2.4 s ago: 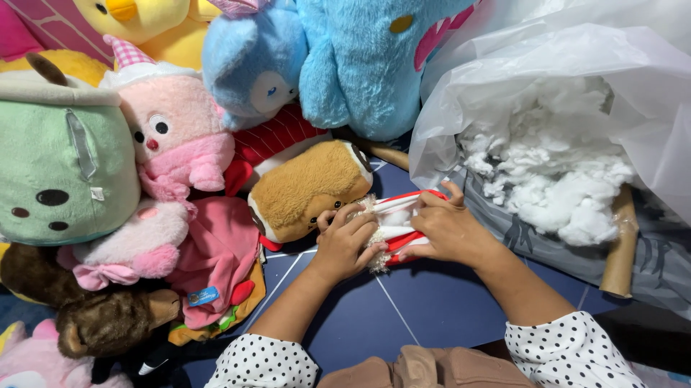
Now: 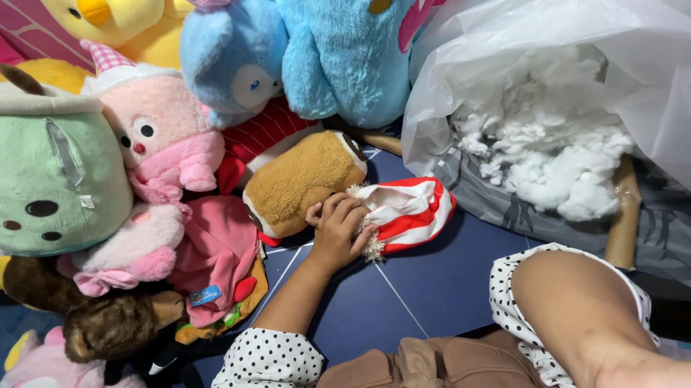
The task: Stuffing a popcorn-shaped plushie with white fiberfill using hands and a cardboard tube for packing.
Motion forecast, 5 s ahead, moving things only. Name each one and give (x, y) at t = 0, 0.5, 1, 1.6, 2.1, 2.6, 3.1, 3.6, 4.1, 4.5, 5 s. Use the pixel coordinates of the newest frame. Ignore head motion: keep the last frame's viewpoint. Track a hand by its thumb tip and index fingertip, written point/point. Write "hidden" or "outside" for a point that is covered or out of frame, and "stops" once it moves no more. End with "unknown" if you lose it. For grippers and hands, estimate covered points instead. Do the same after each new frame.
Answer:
red and white striped popcorn plushie: (402, 216) (404, 216) (405, 215) (406, 216) (405, 214) (406, 215) (406, 216) (406, 214) (406, 237) (393, 227) (385, 203)
large white fiberfill clump: hidden hidden hidden hidden (473, 130) (473, 137) (453, 148) (468, 141) (374, 201) (385, 219) (380, 216)
left hand: (373, 225)/(367, 215) (375, 226)/(369, 216) (374, 229)/(369, 215) (373, 231)/(369, 213) (374, 229)/(370, 211) (374, 229)/(369, 212) (377, 232)/(375, 222) (375, 232)/(380, 226) (371, 235)/(376, 234) (368, 235)/(374, 233) (380, 243)/(383, 241)

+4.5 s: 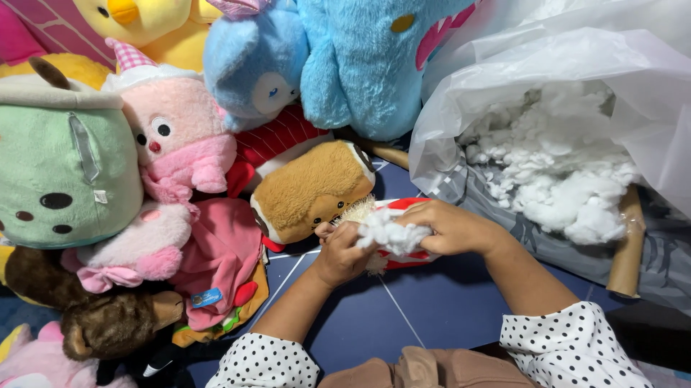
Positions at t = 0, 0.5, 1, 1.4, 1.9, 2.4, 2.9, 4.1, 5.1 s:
red and white striped popcorn plushie: (397, 239) (391, 215) (389, 217) (391, 218) (389, 223) (387, 218) (389, 218) (398, 219) (402, 219)
left hand: (372, 246)/(378, 244) (383, 255)/(387, 253) (377, 248)/(382, 249) (386, 249)/(387, 248) (377, 238)/(380, 236) (378, 237)/(378, 222) (386, 249)/(380, 222) (379, 234)/(372, 217) (379, 244)/(354, 196)
right hand: (423, 239)/(392, 233) (404, 240)/(390, 217) (403, 247)/(383, 239) (403, 254)/(382, 228) (403, 233)/(393, 212) (391, 259)/(396, 228) (389, 252)/(393, 222) (425, 191)/(420, 170) (423, 177)/(425, 169)

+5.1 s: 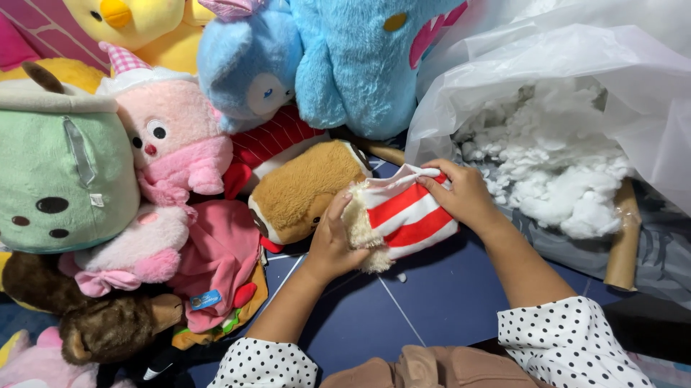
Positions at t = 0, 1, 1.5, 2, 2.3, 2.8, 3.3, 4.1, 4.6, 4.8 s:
medium white fiberfill clump: hidden hidden hidden hidden hidden hidden hidden (477, 144) (468, 160) (469, 151)
left hand: (376, 243)/(350, 196) (376, 256)/(320, 176) (395, 281)/(388, 229) (377, 235)/(359, 203) (370, 235)/(366, 216) (368, 247)/(369, 222) (365, 243)/(371, 205) (363, 246)/(374, 205) (373, 248)/(376, 207) (369, 243)/(376, 221)
right hand: (420, 176)/(422, 168) (434, 236)/(416, 163) (420, 180)/(422, 173) (405, 281)/(402, 279) (387, 261)/(382, 257) (393, 245)/(419, 230) (517, 143)/(522, 116) (471, 165)/(489, 133) (470, 177)/(462, 144) (481, 163)/(470, 143)

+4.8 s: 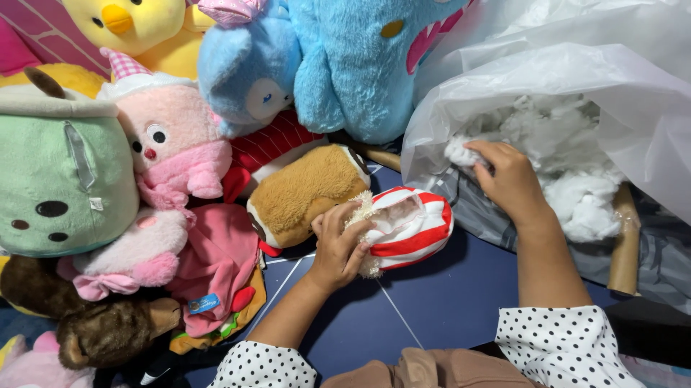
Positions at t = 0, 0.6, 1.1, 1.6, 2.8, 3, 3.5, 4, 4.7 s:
red and white striped popcorn plushie: (402, 230) (396, 238) (384, 235) (382, 234) (385, 227) (388, 228) (391, 224) (401, 226) (400, 228)
medium white fiberfill clump: (465, 153) (423, 189) (381, 206) hidden hidden hidden hidden hidden hidden
left hand: (366, 244)/(373, 222) (371, 235)/(374, 198) (374, 241)/(380, 203) (368, 248)/(373, 200) (383, 246)/(359, 231) (380, 238)/(354, 233) (372, 226)/(365, 221) (373, 231)/(380, 208) (373, 236)/(376, 197)
right hand: (477, 165)/(465, 145) (435, 193)/(433, 162) (383, 222)/(385, 225) (380, 258)/(369, 224) (391, 250)/(402, 226) (392, 245)/(413, 227) (392, 239)/(409, 220) (449, 190)/(447, 184) (423, 194)/(419, 191)

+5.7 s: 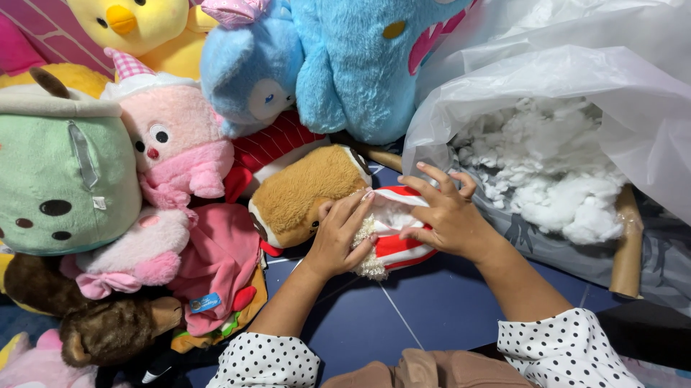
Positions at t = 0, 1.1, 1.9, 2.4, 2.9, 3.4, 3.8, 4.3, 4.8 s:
red and white striped popcorn plushie: (395, 230) (404, 228) (392, 237) (395, 231) (396, 232) (419, 256) (415, 245) (396, 238) (399, 230)
small white fiberfill clump: hidden (522, 131) (381, 212) (402, 223) hidden hidden hidden hidden hidden
left hand: (375, 236)/(374, 194) (374, 237)/(372, 195) (377, 245)/(369, 200) (384, 248)/(385, 205) (374, 229)/(380, 214) (366, 260)/(383, 221) (380, 261)/(380, 197) (385, 255)/(382, 213) (366, 243)/(361, 238)
right hand: (395, 236)/(416, 217) (530, 150)/(535, 110) (402, 230)/(385, 228) (392, 247)/(421, 223) (401, 249)/(419, 227) (446, 220)/(421, 222) (420, 217)/(414, 220) (406, 270)/(399, 224) (441, 203)/(422, 194)

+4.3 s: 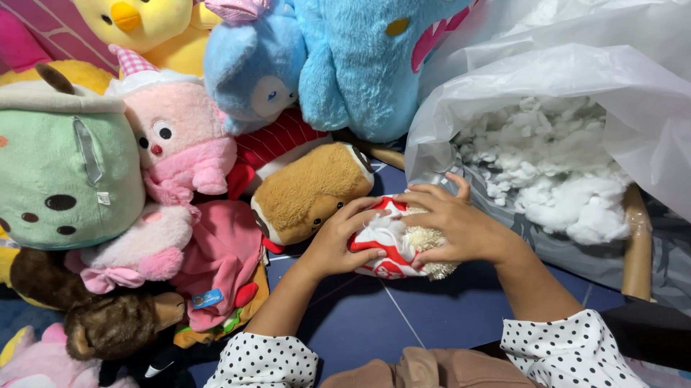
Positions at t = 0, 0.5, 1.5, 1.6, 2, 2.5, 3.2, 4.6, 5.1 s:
red and white striped popcorn plushie: (399, 238) (402, 230) (380, 227) (379, 227) (382, 235) (382, 235) (388, 242) (391, 233) (394, 238)
brown cardboard tube: (389, 157) (389, 157) (377, 152) (378, 153) (383, 154) (393, 153) (457, 160) (438, 199) (438, 195)
left hand: (388, 255)/(385, 213) (369, 243)/(364, 238) (333, 204)/(337, 183) (333, 203)/(330, 181) (341, 216)/(348, 182) (319, 196)/(334, 189) (363, 255)/(357, 206) (383, 234)/(369, 213) (365, 275)/(358, 196)
right hand: (409, 271)/(403, 224) (445, 203)/(426, 194) (387, 159)/(382, 147) (389, 160)/(389, 151) (398, 172)/(395, 145) (426, 178)/(417, 151) (404, 196)/(416, 176) (405, 223)/(411, 199) (420, 222)/(421, 196)

